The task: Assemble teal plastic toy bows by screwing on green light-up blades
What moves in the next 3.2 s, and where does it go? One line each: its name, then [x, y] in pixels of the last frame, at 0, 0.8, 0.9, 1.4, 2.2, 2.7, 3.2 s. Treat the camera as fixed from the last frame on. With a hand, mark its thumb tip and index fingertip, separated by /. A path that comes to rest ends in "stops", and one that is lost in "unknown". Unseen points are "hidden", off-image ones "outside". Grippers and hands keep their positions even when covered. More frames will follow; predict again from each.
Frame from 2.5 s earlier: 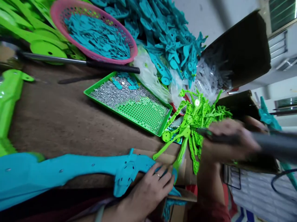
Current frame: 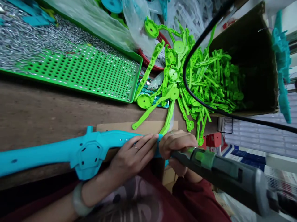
grey electric screwdriver: [220, 173] [172, 69] stops
teal plastic toy bow: [86, 153] [94, 165] [95, 169] [110, 164] [75, 188] [77, 190] [83, 168]
green light-up blade: [168, 120] [167, 125] [166, 130] [171, 145] [163, 141] [162, 141] [170, 147]
left hand: [150, 151]/[156, 147] [154, 156]/[152, 153] [154, 159]/[152, 154] [158, 179]/[146, 175] [134, 190]/[126, 173] [131, 192]/[120, 171] [139, 183]/[129, 180]
right hand: [165, 167]/[168, 155] [169, 149]/[163, 138] [168, 155]/[163, 144] [160, 179]/[160, 161] [159, 169]/[152, 163] [155, 175]/[150, 162] [161, 167]/[158, 157]

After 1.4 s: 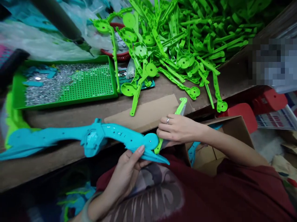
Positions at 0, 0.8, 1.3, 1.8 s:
teal plastic toy bow: [93, 137] [90, 156] [90, 156] [87, 143]
green light-up blade: [174, 119] [163, 117] [163, 118] [173, 121]
left hand: [147, 146]/[149, 147] [140, 158]/[140, 149] [136, 160]/[135, 148] [139, 153]/[140, 153]
right hand: [161, 149]/[160, 134] [156, 140]/[151, 137] [154, 146]/[149, 136] [157, 138]/[156, 131]

